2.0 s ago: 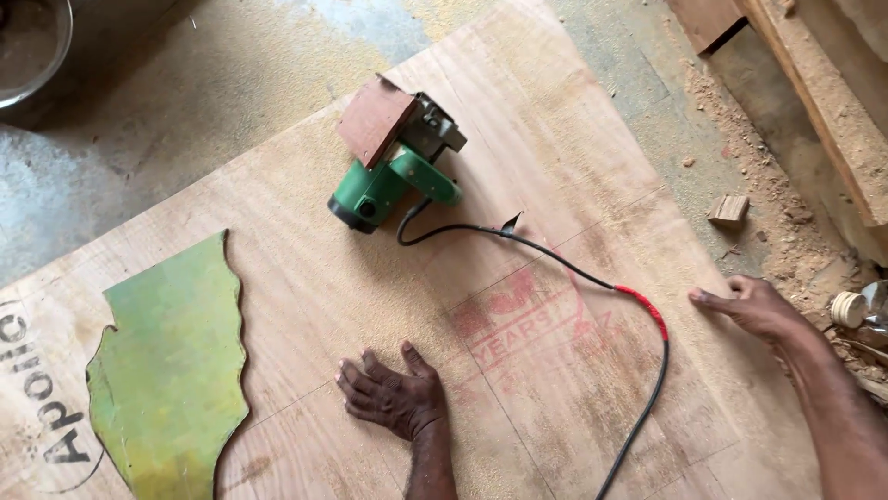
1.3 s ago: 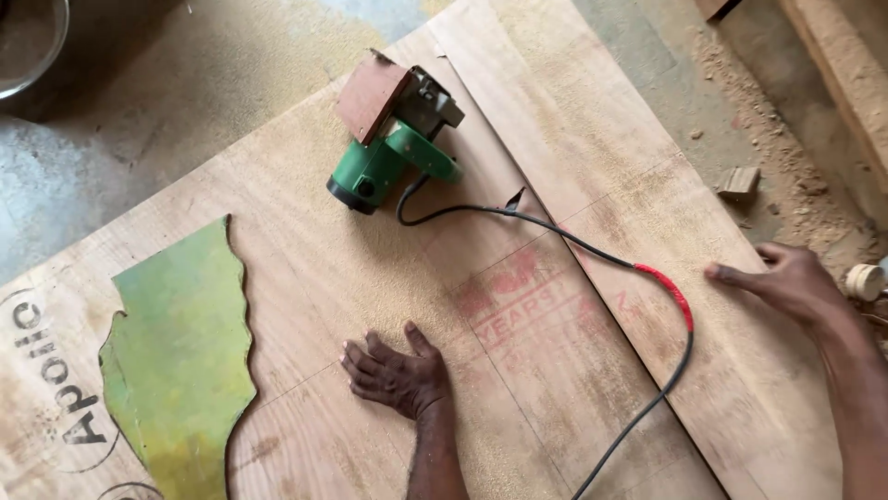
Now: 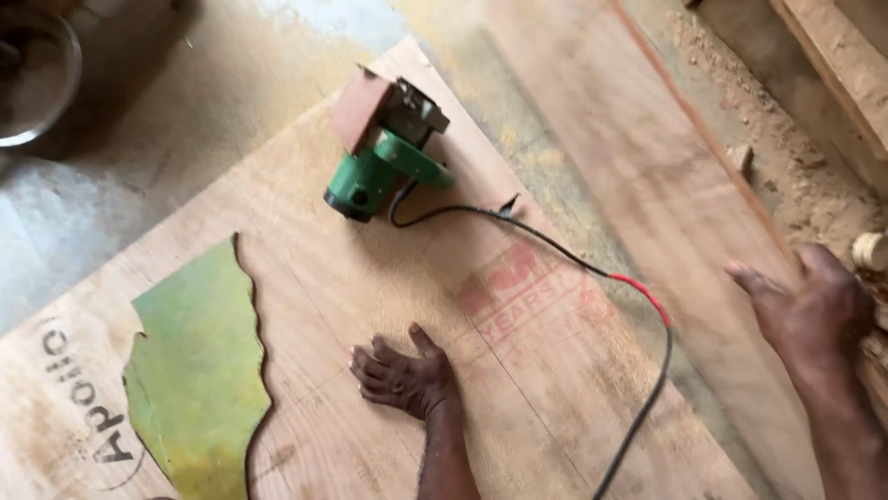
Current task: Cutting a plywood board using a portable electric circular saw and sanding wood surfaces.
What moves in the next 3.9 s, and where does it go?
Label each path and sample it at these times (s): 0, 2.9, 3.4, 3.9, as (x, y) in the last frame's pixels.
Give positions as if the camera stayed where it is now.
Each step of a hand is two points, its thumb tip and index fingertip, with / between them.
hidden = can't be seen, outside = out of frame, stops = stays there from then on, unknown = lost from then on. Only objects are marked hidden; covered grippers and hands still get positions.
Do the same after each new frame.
long narrow plywood strip: (673, 222) outside outside outside
right hand: (729, 274)/(788, 283) outside (683, 209)/(697, 177) (630, 266)/(627, 266)

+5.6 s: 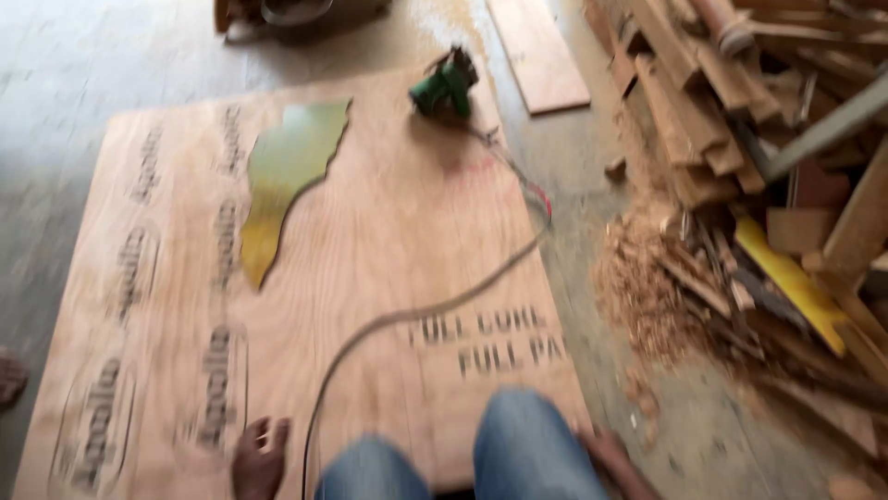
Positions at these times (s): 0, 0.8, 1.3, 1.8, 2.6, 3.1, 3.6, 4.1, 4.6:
left hand: (292, 422)/(273, 419) outside outside outside outside outside outside outside (387, 488)/(331, 496)
right hand: (577, 426)/(591, 429) (520, 432)/(520, 416) unknown

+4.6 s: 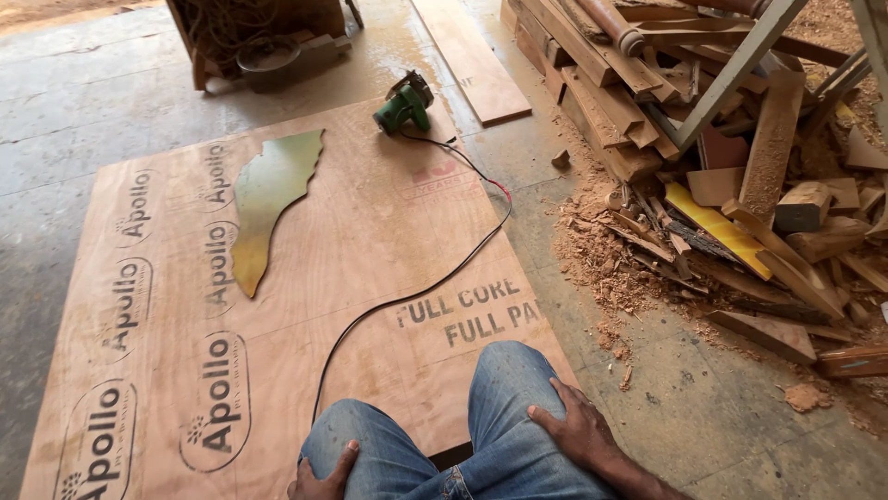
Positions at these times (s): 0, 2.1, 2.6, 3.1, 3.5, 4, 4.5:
large printed plywood sheet: (347, 278) (347, 278) (347, 278) (347, 278) (347, 278) (377, 323) (367, 382)
right hand: (532, 410)/(557, 380) (469, 79)/(475, 59) unknown

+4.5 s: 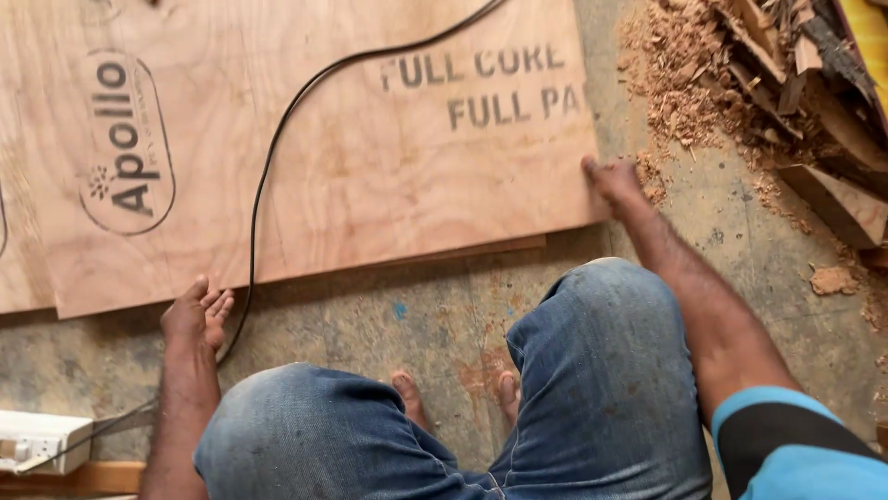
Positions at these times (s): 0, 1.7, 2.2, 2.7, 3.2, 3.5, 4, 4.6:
large printed plywood sheet: (319, 97) outside outside outside (385, 0) stops
black power cord with red tape: (312, 81) (312, 81) (312, 81) (312, 81) outside outside outside outside
right hand: (583, 158)/(593, 182) (660, 195)/(675, 218) (671, 159)/(674, 186) (655, 162)/(683, 165) (613, 359)/(640, 350) (560, 344)/(583, 328) outside outside

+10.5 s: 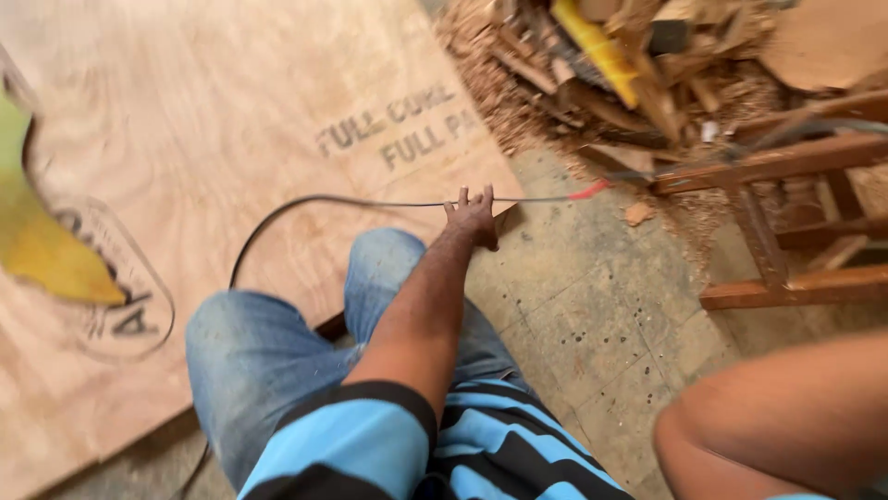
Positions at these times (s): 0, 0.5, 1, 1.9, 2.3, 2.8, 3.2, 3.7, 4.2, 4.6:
green circular saw: hidden hidden (584, 295) (549, 290) (545, 290) (541, 287) (538, 285) (538, 283) stops
black power cord with red tape: (520, 200) (492, 348) outside outside outside outside outside outside outside outside
left hand: (500, 250)/(485, 179) (426, 366)/(423, 369) outside outside outside outside outside outside stops

